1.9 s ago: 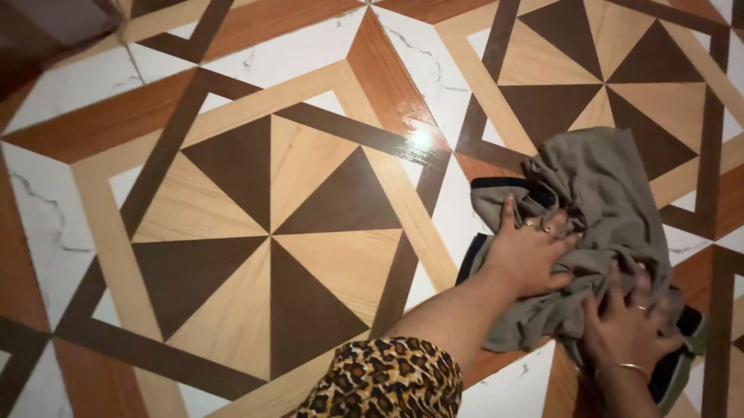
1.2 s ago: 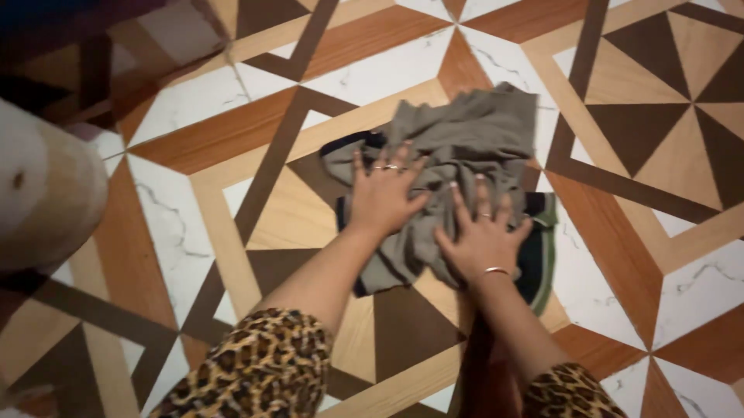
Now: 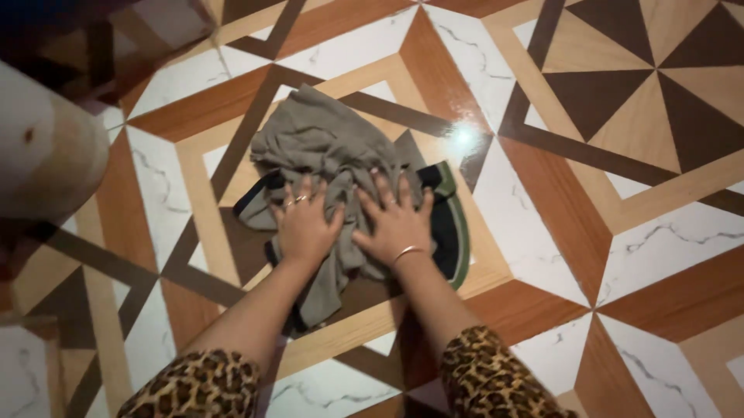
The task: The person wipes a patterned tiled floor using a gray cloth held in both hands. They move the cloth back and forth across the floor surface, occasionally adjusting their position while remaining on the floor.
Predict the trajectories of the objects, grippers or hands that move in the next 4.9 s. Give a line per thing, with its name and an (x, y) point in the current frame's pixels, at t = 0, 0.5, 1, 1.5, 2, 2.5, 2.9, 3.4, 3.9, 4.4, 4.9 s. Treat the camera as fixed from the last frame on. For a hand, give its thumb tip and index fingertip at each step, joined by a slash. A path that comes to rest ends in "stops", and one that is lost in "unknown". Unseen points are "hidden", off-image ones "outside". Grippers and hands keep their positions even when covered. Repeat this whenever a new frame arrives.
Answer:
gray cloth with black and green trim: (346, 192) (574, 181) (701, 351) (572, 347) (465, 311) (437, 358) outside outside outside outside outside
left hand: (341, 206)/(322, 180) (564, 195)/(554, 155) (674, 372)/(694, 327) (532, 355)/(558, 318) (440, 320)/(459, 275) (416, 361)/(433, 311) outside outside outside outside outside
right hand: (354, 235)/(357, 187) (570, 223)/(594, 174) (666, 395)/(726, 371) (527, 377)/(579, 361) (425, 350)/(463, 331) outside/(427, 397) outside outside outside outside outside

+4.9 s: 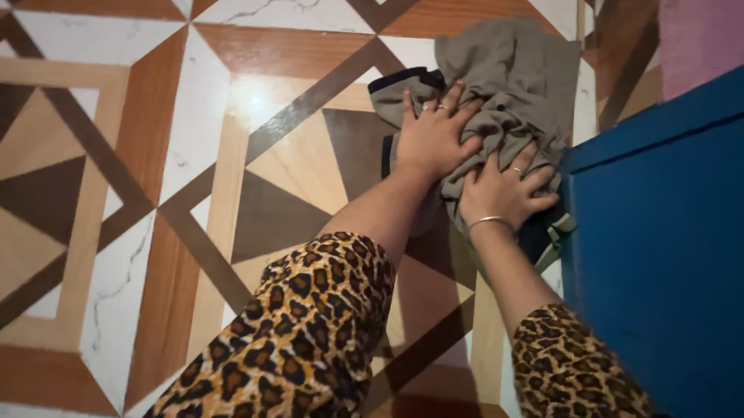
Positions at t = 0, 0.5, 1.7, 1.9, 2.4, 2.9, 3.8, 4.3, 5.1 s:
gray cloth with black and green trim: (491, 130) (446, 219) (346, 319) (245, 304) (84, 401) (72, 318) (399, 171) (407, 265) (305, 346)
left hand: (478, 143)/(477, 102) (423, 254)/(417, 208) (325, 358)/(313, 312) (236, 335)/(215, 297) outside (86, 335)/(37, 337) (396, 216)/(369, 171) (393, 320)/(378, 268) (263, 378)/(249, 334)
right hand: (473, 167)/(497, 145) (438, 279)/(450, 239) (374, 379)/(356, 332) (267, 354)/(255, 309) outside (85, 338)/(75, 297) (425, 203)/(434, 169) (422, 304)/(438, 271) (371, 364)/(385, 356)

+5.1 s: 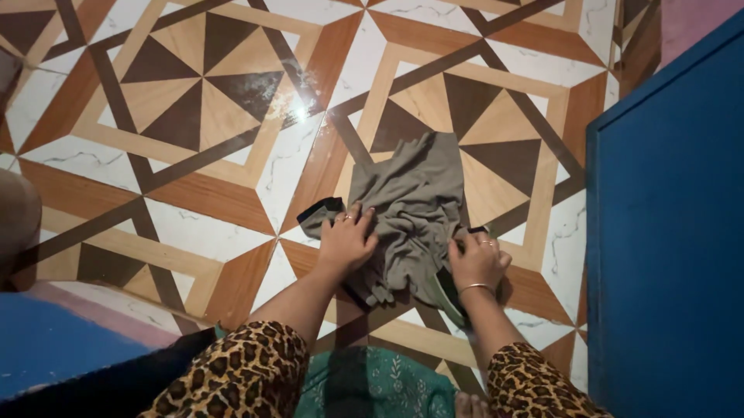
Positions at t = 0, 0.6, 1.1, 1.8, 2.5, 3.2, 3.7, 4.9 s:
gray cloth with black and green trim: (407, 223) (400, 222) (387, 243) (405, 248) (446, 128) (405, 198) (393, 216) (448, 185)
left hand: (374, 238)/(368, 208) (362, 234)/(338, 205) (368, 241)/(358, 241) (381, 201)/(381, 192) (395, 70)/(394, 55) (331, 237)/(337, 229) (341, 233)/(333, 221) (433, 200)/(436, 172)
right hand: (451, 243)/(461, 241) (416, 238)/(429, 230) (419, 262)/(431, 240) (462, 216)/(457, 199) (515, 98)/(511, 83) (440, 241)/(449, 223) (416, 196)/(441, 177) (456, 184)/(487, 172)

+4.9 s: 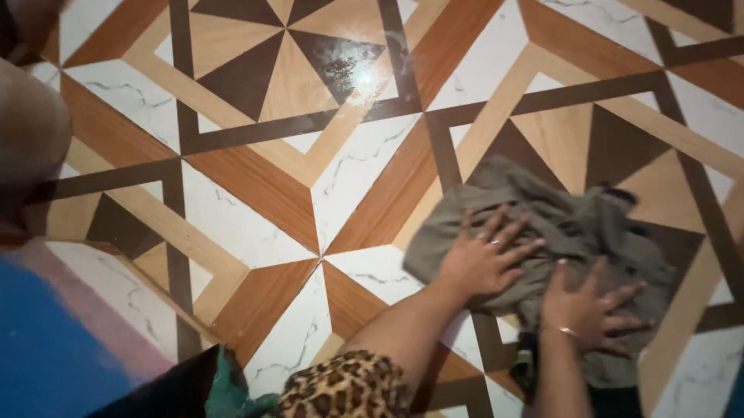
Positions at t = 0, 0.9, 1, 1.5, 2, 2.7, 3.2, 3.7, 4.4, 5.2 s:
gray cloth with black and green trim: (546, 258) (281, 175) (264, 203) (294, 262) (421, 274) (580, 346) (435, 229) (299, 241) (481, 128) (600, 326)
left hand: (522, 272)/(539, 238) (253, 207)/(230, 178) (241, 232)/(214, 206) (280, 288)/(253, 264) (396, 296)/(383, 260) (552, 344)/(577, 310) (397, 240)/(401, 205) (270, 268)/(249, 234) (454, 147)/(448, 116) (574, 328)/(594, 294)
right hand: (558, 260)/(604, 256) (278, 199)/(277, 154) (259, 229)/(251, 193) (303, 303)/(288, 268) (427, 298)/(443, 254) (576, 355)/(641, 352) (429, 259)/(470, 220) (302, 278)/(300, 240) (491, 136)/(506, 110) (592, 346)/(635, 338)

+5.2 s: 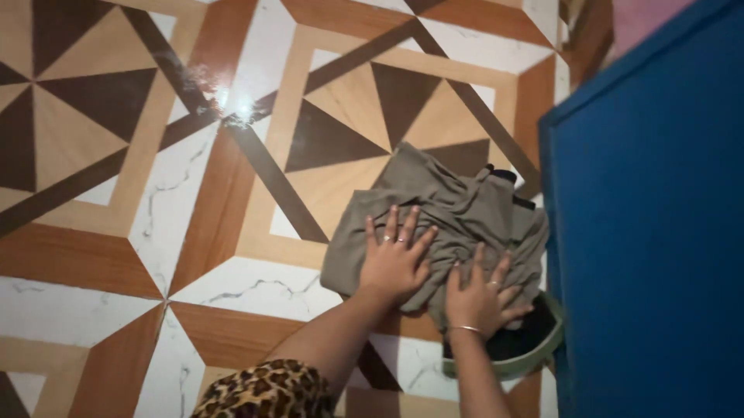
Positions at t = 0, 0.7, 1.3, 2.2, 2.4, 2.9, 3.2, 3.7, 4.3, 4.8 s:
gray cloth with black and green trim: (451, 250) (439, 223) (265, 160) (248, 203) (318, 166) (372, 156) (362, 145) (359, 136) (350, 113) (346, 52)
left hand: (429, 262)/(433, 227) (413, 226)/(420, 191) (239, 186)/(225, 153) (237, 230)/(214, 205) (300, 189)/(283, 159) (350, 169)/(345, 132) (346, 165)/(339, 130) (340, 165)/(329, 134) (334, 135)/(328, 104) (328, 67)/(330, 42)
right hand: (455, 268)/(483, 247) (442, 233)/(467, 209) (271, 186)/(277, 148) (264, 215)/(270, 183) (329, 178)/(341, 150) (381, 171)/(395, 144) (371, 167)/(382, 133) (361, 157)/(368, 121) (356, 130)/(366, 96) (352, 64)/(370, 41)

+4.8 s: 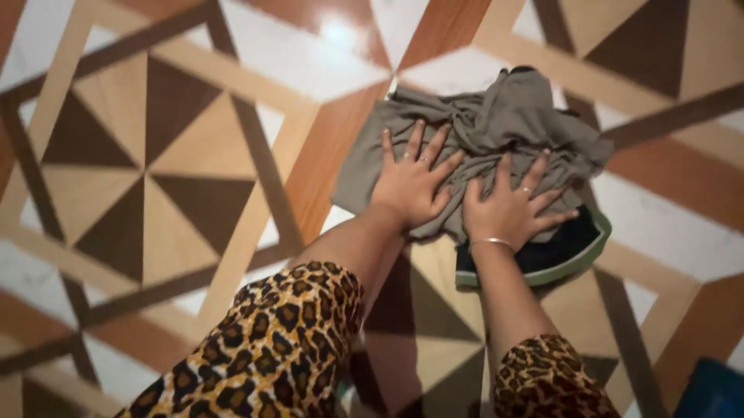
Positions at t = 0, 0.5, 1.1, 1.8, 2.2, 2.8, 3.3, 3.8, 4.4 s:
gray cloth with black and green trim: (474, 168) (491, 85) (524, 84) (400, 93) (400, 104) (397, 142) (207, 134) (145, 215) (354, 145)
left hand: (447, 190)/(459, 153) (463, 105)/(477, 72) (487, 83)/(522, 58) (379, 143)/(371, 102) (382, 156)/(385, 117) (365, 151)/(375, 107) (205, 181)/(175, 145) (174, 271)/(128, 247) (347, 181)/(330, 141)
right hand: (476, 182)/(507, 154) (492, 108)/(520, 77) (512, 105)/(553, 104) (418, 120)/(407, 81) (418, 126)/(420, 87) (392, 165)/(421, 139) (221, 159)/(214, 122) (151, 234)/(128, 208) (384, 160)/(384, 132)

